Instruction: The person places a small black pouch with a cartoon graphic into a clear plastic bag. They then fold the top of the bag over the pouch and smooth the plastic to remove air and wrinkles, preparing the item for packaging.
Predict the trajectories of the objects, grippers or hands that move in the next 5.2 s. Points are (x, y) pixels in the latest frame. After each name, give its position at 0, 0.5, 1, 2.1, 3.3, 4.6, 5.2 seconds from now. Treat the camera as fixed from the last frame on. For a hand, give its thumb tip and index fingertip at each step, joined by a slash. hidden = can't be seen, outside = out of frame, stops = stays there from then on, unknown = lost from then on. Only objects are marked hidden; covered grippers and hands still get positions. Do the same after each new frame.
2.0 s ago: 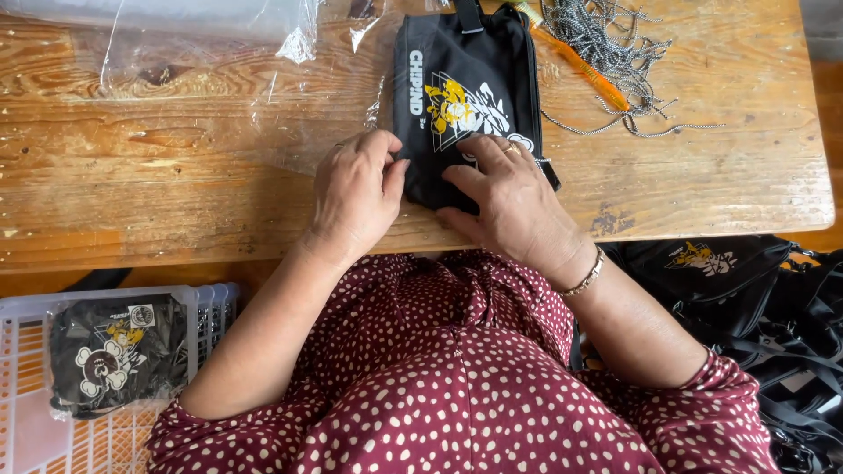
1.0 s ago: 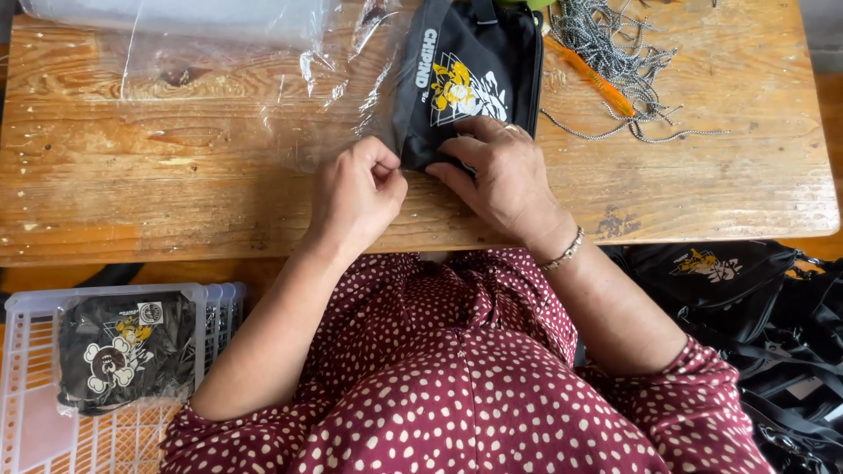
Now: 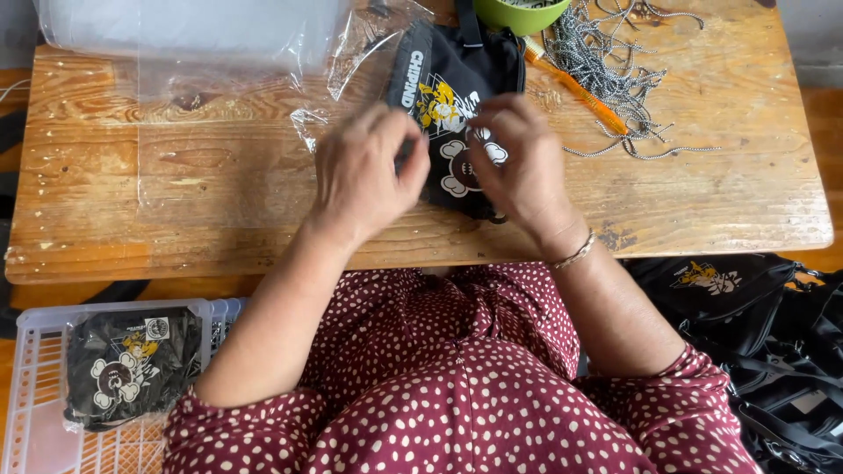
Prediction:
black cartoon pouch with skull tag: (456, 116) (457, 115) (447, 111) (442, 109) (442, 127) (444, 154) (442, 159)
clear plastic bag: (279, 121) (284, 119) (270, 119) (291, 120) (307, 129) (295, 129) (293, 139)
left hand: (427, 141)/(415, 144) (444, 98)/(409, 57) (420, 89)/(391, 44) (397, 28)/outside (455, 20)/(431, 38) (468, 50)/(462, 37) (468, 108)/(454, 46)
right hand: (471, 135)/(467, 123) (490, 132)/(513, 123) (485, 122)/(516, 88) (489, 141)/(487, 98) (490, 158)/(485, 112) (474, 71)/(479, 39) (478, 79)/(475, 60)

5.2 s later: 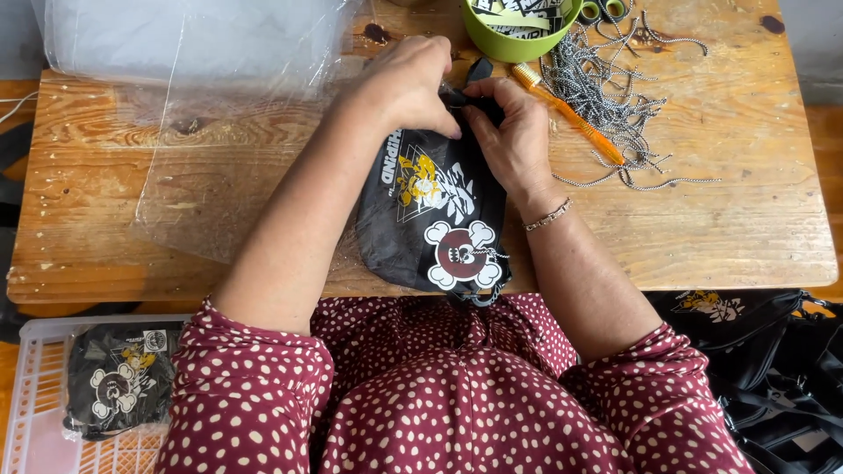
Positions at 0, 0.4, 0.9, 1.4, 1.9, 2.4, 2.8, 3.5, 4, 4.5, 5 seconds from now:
black cartoon pouch with skull tag: (433, 190) (434, 195) (434, 197) (428, 203) (423, 208) (425, 209) (423, 210) stops
clear plastic bag: (283, 171) (286, 172) (283, 172) (276, 172) (272, 173) (270, 174) (270, 174) (266, 176) (265, 175) (281, 171) (285, 167)
left hand: (458, 141)/(446, 78) (446, 112)/(444, 67) (445, 92)/(442, 87) (443, 94)/(435, 89) (428, 104)/(449, 107) (426, 100)/(430, 110) (418, 107)/(446, 111) (415, 94)/(422, 105) (413, 82)/(429, 101) (451, 113)/(453, 106) (450, 116)/(460, 127)
right hand: (470, 112)/(467, 93) (461, 127)/(466, 94) (480, 129)/(470, 105) (473, 133)/(456, 123) (468, 134)/(462, 116) (472, 139)/(459, 97) (469, 150)/(450, 89) (458, 141)/(441, 127) (453, 159)/(432, 154) (456, 154)/(444, 162) (457, 134)/(487, 115)

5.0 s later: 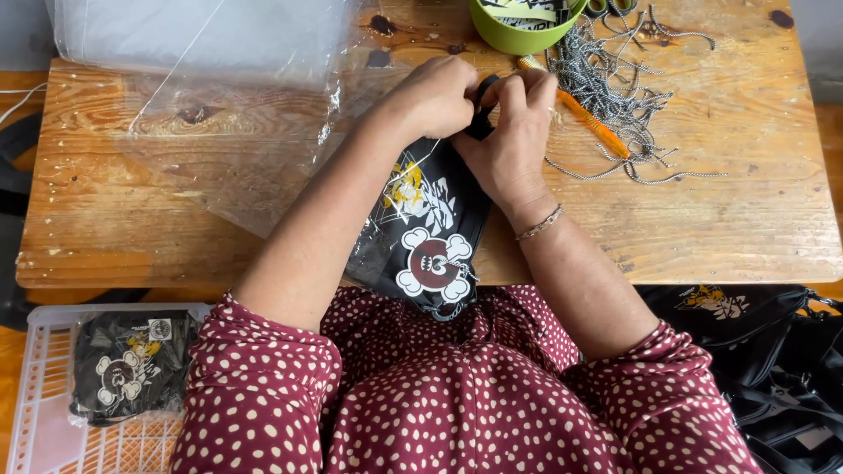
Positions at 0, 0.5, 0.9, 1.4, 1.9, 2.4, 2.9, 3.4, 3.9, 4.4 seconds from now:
black cartoon pouch with skull tag: (421, 200) (415, 202) (416, 200) (417, 203) (417, 206) (414, 210) (414, 210) (412, 209) (411, 197) (404, 178)
clear plastic bag: (290, 155) (280, 159) (277, 157) (277, 159) (281, 157) (278, 163) (279, 166) (276, 162) (279, 148) (266, 154)
left hand: (455, 106)/(465, 117) (441, 80)/(462, 82) (456, 89)/(451, 71) (449, 84)/(455, 73) (468, 80)/(475, 75) (464, 92)/(468, 74) (443, 124)/(444, 90) (422, 114)/(429, 110) (421, 103)/(437, 66) (411, 58)/(409, 71)
right hand: (462, 123)/(492, 104) (451, 132)/(490, 90) (452, 134)/(465, 80) (463, 116)/(467, 87) (471, 119)/(475, 97) (467, 106)/(481, 135) (452, 123)/(449, 120) (453, 136)/(445, 119) (470, 108)/(489, 90) (467, 123)/(473, 100)

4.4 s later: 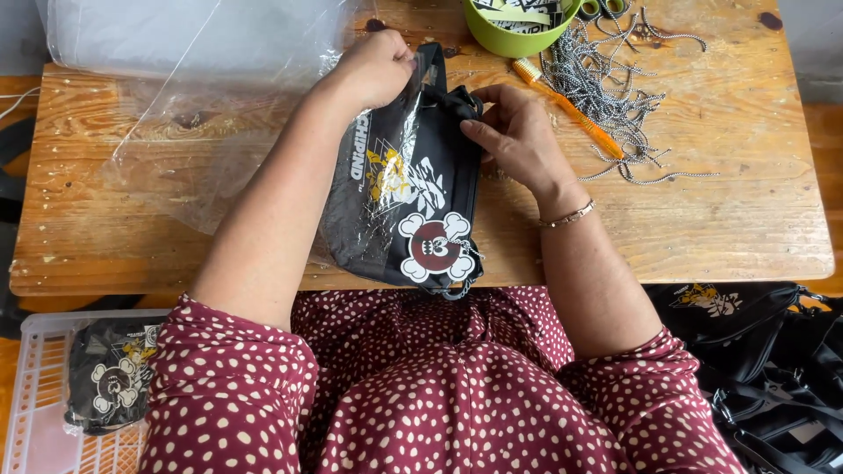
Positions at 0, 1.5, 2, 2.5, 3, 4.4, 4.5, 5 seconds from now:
black cartoon pouch with skull tag: (402, 182) (425, 210) (426, 207) (427, 213) (421, 211) stops
clear plastic bag: (263, 158) (277, 178) (281, 183) stops
left hand: (408, 62)/(405, 75) (446, 107)/(455, 107) (445, 101)/(450, 99) (453, 105)/(458, 100) (452, 105)/(457, 106) (441, 107)/(447, 111) (440, 109)/(446, 113) (442, 109)/(434, 119)
right hand: (463, 127)/(469, 104) (465, 149)/(469, 68) (461, 141)/(459, 103) (463, 150)/(457, 119) (456, 151)/(449, 113) (458, 152)/(447, 116) stops

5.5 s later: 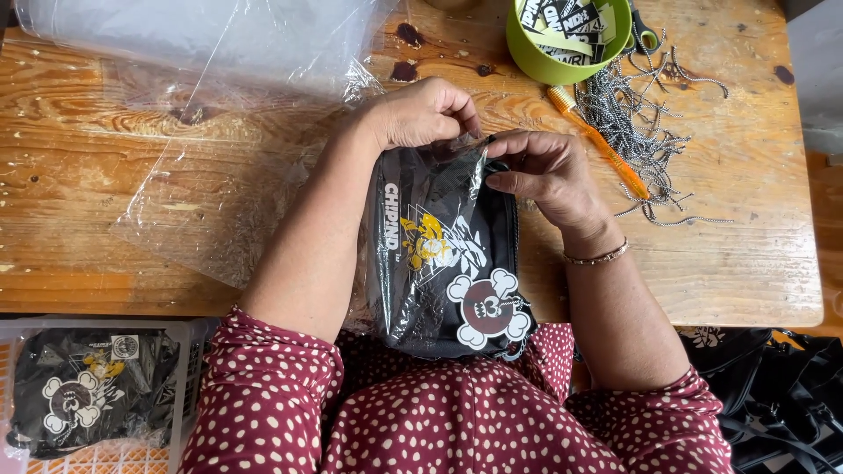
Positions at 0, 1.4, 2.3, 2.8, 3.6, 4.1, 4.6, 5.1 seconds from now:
black cartoon pouch with skull tag: (444, 245) (443, 241) (444, 239) (445, 240) (441, 239) (446, 230) (447, 221) (456, 225)
clear plastic bag: (295, 201) (294, 201) (296, 199) (300, 198) (322, 201) (338, 195) (340, 185) (347, 187)
left hand: (454, 131)/(479, 136) (477, 133)/(483, 126) (500, 170)/(472, 147) (497, 162)/(481, 139) (486, 187)/(460, 153) (501, 187)/(485, 144) (460, 224)/(440, 215) (472, 222)/(460, 230)
right hand: (490, 185)/(487, 152) (484, 179)/(478, 148) (478, 166)/(502, 139) (469, 174)/(510, 127) (490, 168)/(510, 149) (498, 152)/(534, 154) (499, 155)/(521, 139) (508, 223)/(520, 190)

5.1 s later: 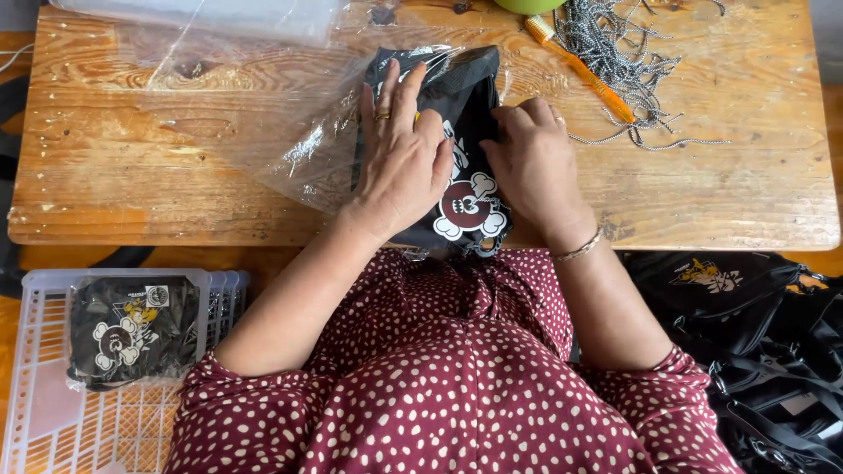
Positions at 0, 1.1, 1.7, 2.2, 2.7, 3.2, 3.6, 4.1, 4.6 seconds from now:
black cartoon pouch with skull tag: (432, 147) (453, 131) (453, 116) (440, 107) (434, 110) (435, 113) (432, 111) (418, 97) (423, 100)
clear plastic bag: (324, 112) (342, 99) (341, 84) (324, 86) (322, 95) (318, 99) (315, 99) (326, 95) (327, 94)
left hand: (444, 140)/(433, 149) (443, 182)/(423, 177) (436, 139)/(430, 146) (459, 170)/(448, 173) (440, 165)/(433, 168) (444, 181)/(432, 183) (439, 194)/(421, 203) (465, 192)/(454, 197) (471, 120)/(453, 82)
right hand: (486, 146)/(495, 110) (517, 117)/(524, 107) (459, 224)/(464, 158) (474, 169)/(487, 144) (471, 182)/(465, 143) (469, 210)/(466, 148) (462, 212)/(475, 160) (457, 197)/(460, 153) (474, 146)/(496, 106)

